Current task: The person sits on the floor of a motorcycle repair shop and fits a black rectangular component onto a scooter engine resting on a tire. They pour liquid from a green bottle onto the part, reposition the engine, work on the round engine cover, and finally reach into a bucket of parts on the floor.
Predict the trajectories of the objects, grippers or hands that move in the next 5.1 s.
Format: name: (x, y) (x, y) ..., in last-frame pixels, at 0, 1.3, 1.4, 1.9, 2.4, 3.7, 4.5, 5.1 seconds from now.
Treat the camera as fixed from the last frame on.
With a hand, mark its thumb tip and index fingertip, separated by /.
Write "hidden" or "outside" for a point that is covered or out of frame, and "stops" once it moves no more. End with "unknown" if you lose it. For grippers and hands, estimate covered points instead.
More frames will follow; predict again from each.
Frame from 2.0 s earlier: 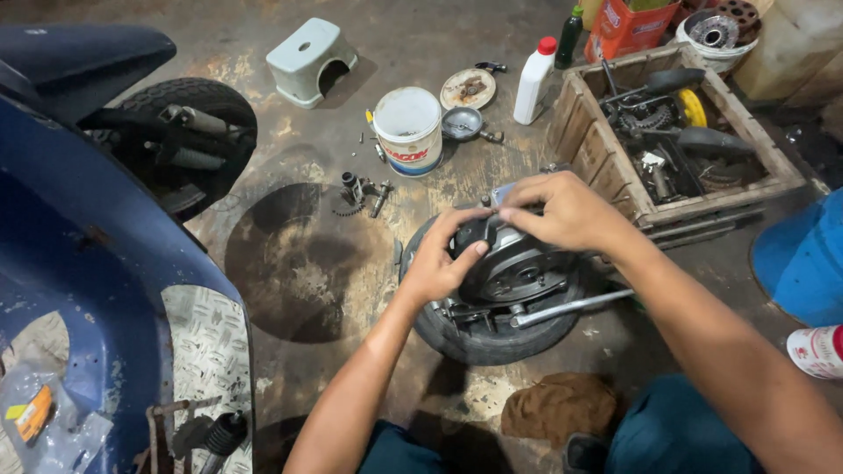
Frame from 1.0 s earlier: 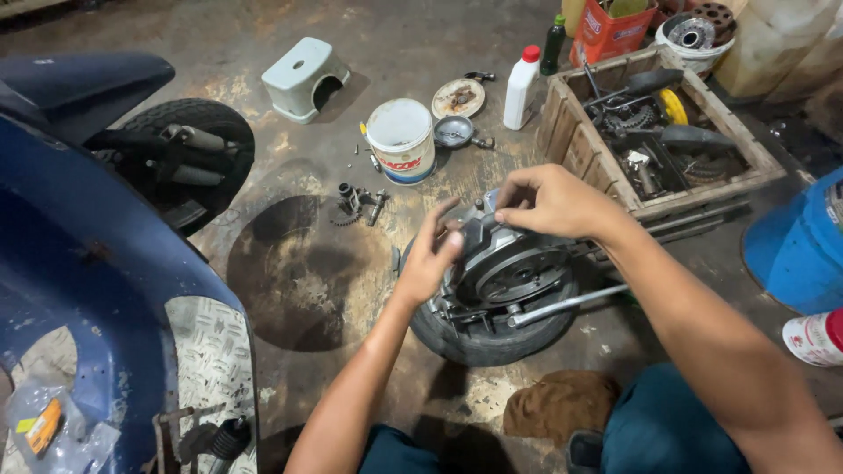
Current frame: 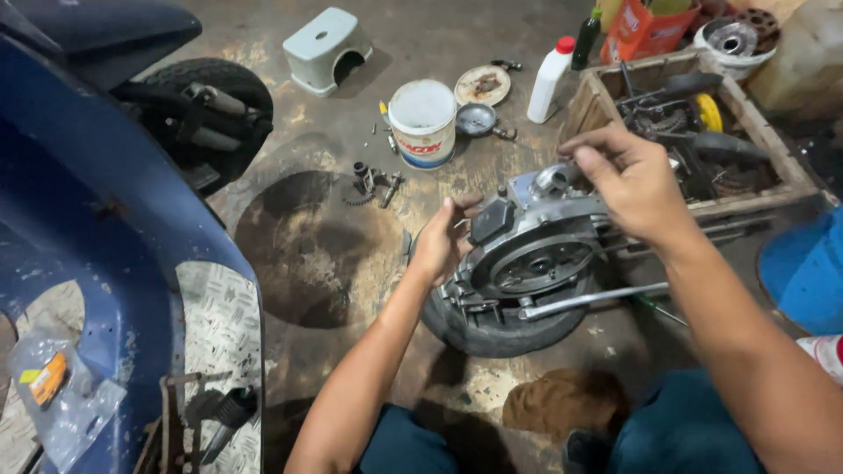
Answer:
black plastic box component: (491, 220) (491, 220) (491, 220) (520, 197) (601, 200) (601, 200) (586, 222) (560, 209)
silver scooter engine: (527, 242) (589, 213) (600, 210) (605, 207) (596, 226) (561, 222) (567, 204) (567, 204)
left hand: (446, 198)/(478, 198) (421, 179)/(446, 193) (400, 168)/(442, 184) (514, 240)/(476, 207) (509, 250)/(483, 216) (542, 281)/(508, 230) (536, 261)/(528, 231) (425, 287)/(428, 287)
right hand: (580, 155)/(568, 151) (681, 153)/(668, 144) (720, 137)/(699, 135) (753, 165)/(733, 157) (718, 225)/(703, 217) (614, 229)/(612, 212) (544, 257)/(541, 232) (447, 293)/(446, 282)

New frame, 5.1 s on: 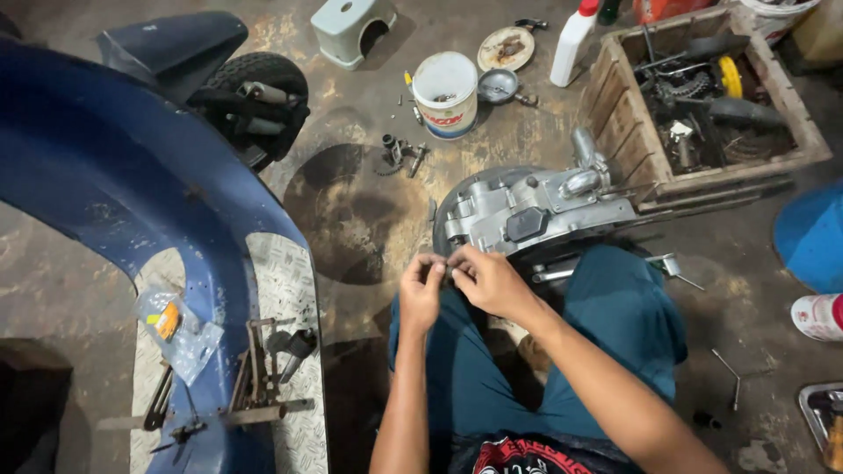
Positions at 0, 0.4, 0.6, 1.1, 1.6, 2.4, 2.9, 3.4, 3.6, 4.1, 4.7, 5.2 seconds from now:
left hand: (440, 264)/(443, 264) (432, 264)/(437, 262) (436, 263)/(436, 267) (439, 266)/(439, 265) (432, 260)/(431, 271) (415, 255)/(422, 266) (484, 250)/(480, 239) (504, 250)/(503, 238) (504, 248)/(506, 236) (459, 249)/(470, 251) (505, 258)/(499, 232) (487, 244)/(493, 233)
right hand: (452, 271)/(452, 263) (447, 266)/(445, 266) (448, 275)/(448, 272) (454, 272)/(458, 271) (445, 281)/(444, 268) (451, 266)/(457, 275) (561, 266)/(549, 253) (586, 208)/(584, 186) (579, 210)/(579, 183) (591, 202)/(589, 179) (587, 203)/(578, 188) (589, 201)/(578, 187)

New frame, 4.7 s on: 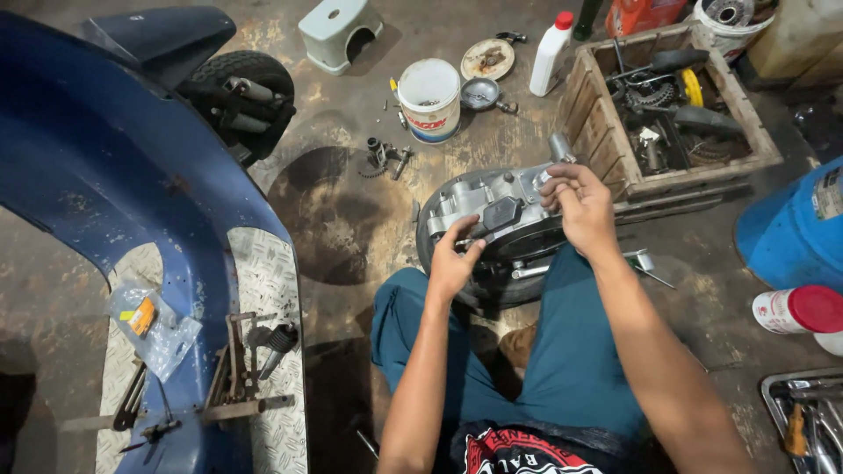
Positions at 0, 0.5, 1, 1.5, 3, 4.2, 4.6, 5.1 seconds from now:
black plastic box component: (501, 213) (506, 209) (506, 209) (505, 209) (495, 211) (491, 198) (488, 194) (481, 183)
left hand: (482, 243)/(475, 217) (464, 230)/(469, 219) (470, 233)/(470, 219) (480, 232)/(477, 215) (475, 200)/(484, 202) (503, 196)/(504, 183) (495, 192)/(498, 180) (490, 182)/(496, 170)
right hand: (561, 186)/(552, 171) (563, 183)/(552, 170) (565, 182)/(556, 172) (566, 184)/(556, 172) (527, 207)/(522, 191) (619, 181)/(611, 168) (599, 194)/(591, 182) (568, 204)/(559, 194)

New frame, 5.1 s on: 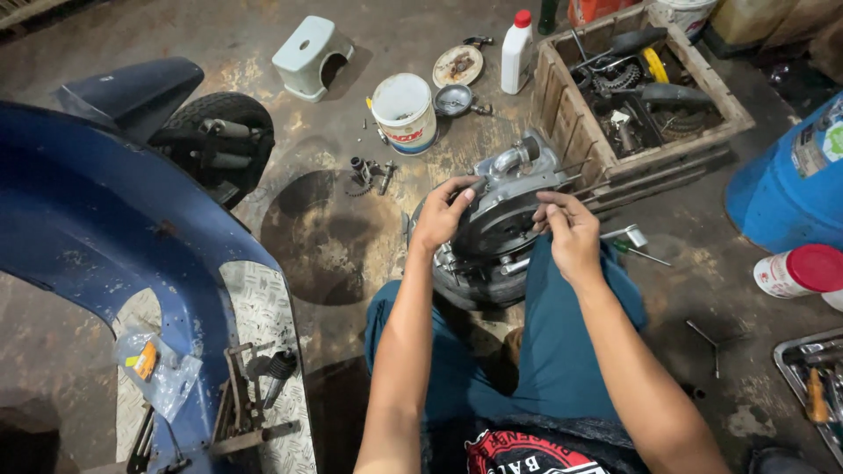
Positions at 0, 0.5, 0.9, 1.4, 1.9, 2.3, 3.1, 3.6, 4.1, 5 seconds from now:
right hand: (549, 205)/(539, 196) (498, 188)/(490, 172) (497, 194)/(491, 184) (500, 194)/(491, 186) (498, 195)/(491, 185) (502, 197)/(493, 187) (522, 193)/(496, 189) (532, 181)/(499, 181) (567, 172)/(550, 163) (490, 186)/(495, 181)

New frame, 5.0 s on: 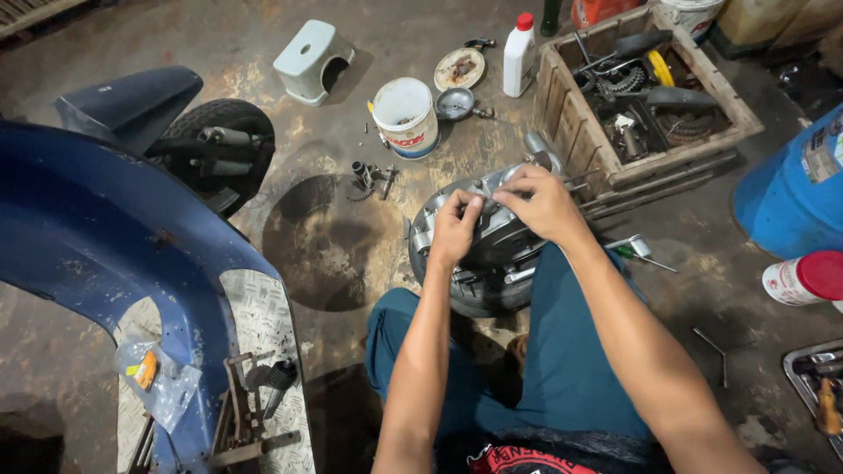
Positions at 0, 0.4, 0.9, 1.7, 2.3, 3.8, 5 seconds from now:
left hand: (480, 201)/(480, 205) (480, 202)/(477, 208) (466, 197)/(479, 205) (433, 191)/(477, 191) (437, 190)/(482, 197) (451, 191)/(485, 203) (487, 205)/(488, 205)

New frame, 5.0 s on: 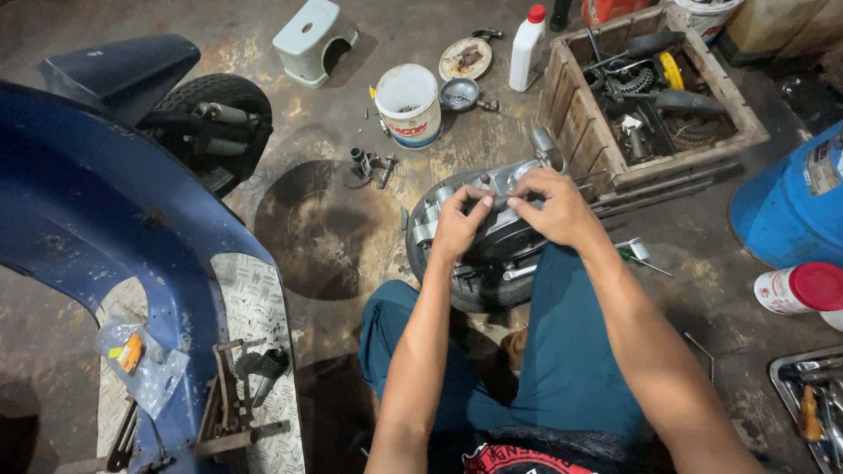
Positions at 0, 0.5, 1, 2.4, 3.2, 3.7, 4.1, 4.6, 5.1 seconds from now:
left hand: (490, 200)/(490, 200) (488, 200)/(489, 200) (489, 201)/(490, 201) (488, 201)/(488, 201) (489, 202)/(490, 201) (491, 203)/(491, 202) (473, 194)/(486, 193) (488, 234)/(478, 203) (492, 236)/(480, 202)

